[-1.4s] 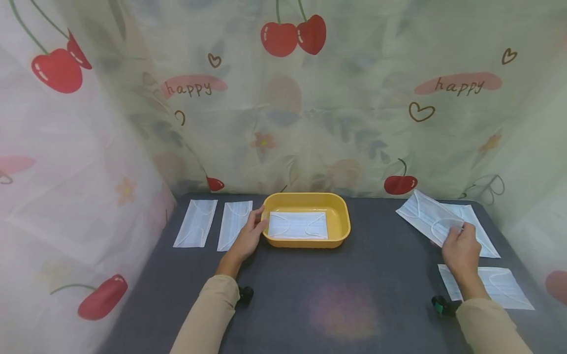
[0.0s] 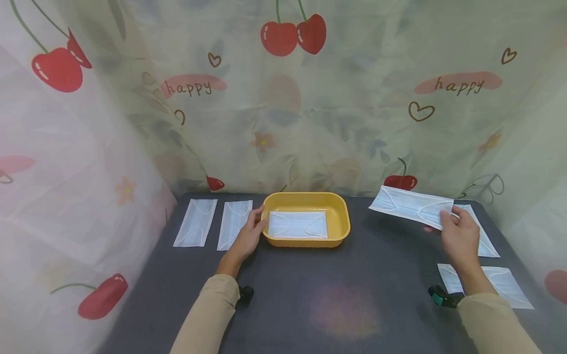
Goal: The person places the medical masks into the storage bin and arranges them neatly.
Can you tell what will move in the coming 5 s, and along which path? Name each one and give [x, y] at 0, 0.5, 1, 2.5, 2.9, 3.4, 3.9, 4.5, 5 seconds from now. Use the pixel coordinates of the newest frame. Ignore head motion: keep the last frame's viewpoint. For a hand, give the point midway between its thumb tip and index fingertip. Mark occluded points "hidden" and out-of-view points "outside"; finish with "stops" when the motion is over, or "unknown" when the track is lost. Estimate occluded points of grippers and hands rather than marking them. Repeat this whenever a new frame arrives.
light blue medical mask: [412, 207] [403, 201] [390, 199] [343, 193] [331, 190] [316, 193] [305, 200] [295, 209] [292, 212]
right hand: [439, 207] [431, 198] [421, 191] [369, 179] [356, 176] [339, 180] [326, 186] [314, 192] [309, 196]

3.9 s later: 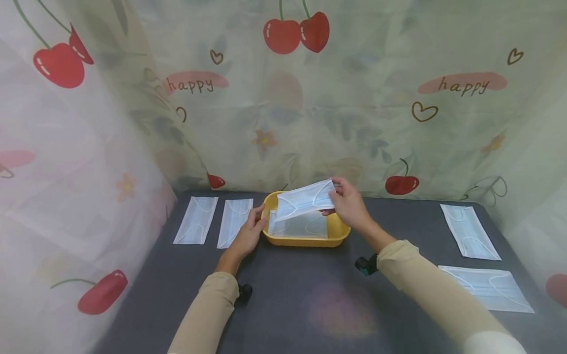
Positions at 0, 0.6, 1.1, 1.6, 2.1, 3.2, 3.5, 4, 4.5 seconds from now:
light blue medical mask: [306, 200] [296, 208] [293, 211] [294, 214] [294, 220] [297, 223] stops
right hand: [327, 185] [315, 191] [310, 196] [311, 198] [311, 201] [315, 192] [321, 190] [332, 199] [341, 208]

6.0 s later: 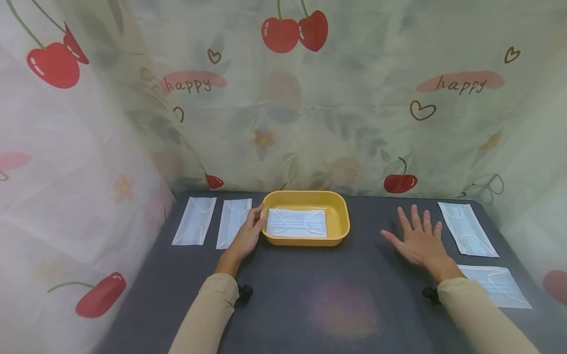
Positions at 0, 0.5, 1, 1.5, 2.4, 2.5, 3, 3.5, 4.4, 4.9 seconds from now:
light blue medical mask: [467, 229] [467, 229] [467, 229] [467, 229] [467, 229] [467, 229] [463, 229] [465, 229] [462, 223] [460, 219]
right hand: [387, 218] [409, 219] [425, 221] [444, 228] [462, 237] [461, 238] [462, 239] [468, 238] [479, 232] [482, 222]

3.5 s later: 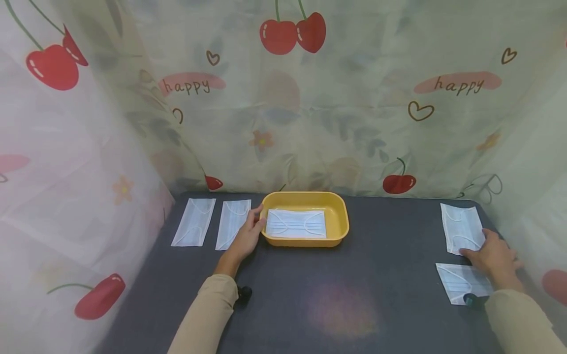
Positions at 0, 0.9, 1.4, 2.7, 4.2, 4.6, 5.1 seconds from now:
light blue medical mask: [463, 229] [460, 223] [458, 219] [422, 205] [395, 186] [388, 182] [370, 182]
right hand: [467, 238] [478, 232] [481, 222] [449, 195] [427, 176] [420, 170] [400, 169]

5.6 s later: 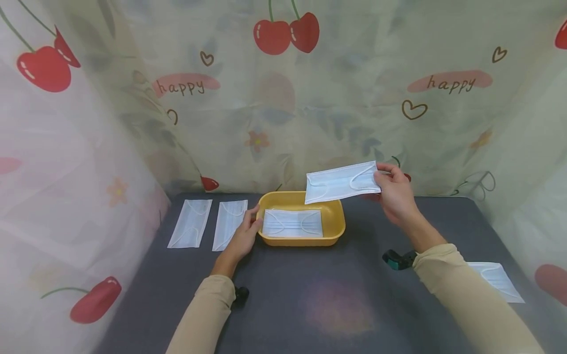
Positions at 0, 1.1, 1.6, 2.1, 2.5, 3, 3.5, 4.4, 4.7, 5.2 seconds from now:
light blue medical mask: [343, 183] [311, 193] [300, 200] [293, 208] [291, 212] [291, 214] [292, 219] stops
right hand: [371, 168] [335, 177] [322, 183] [316, 190] [313, 195] [313, 200] [313, 202] [313, 195] [308, 197] [309, 206]

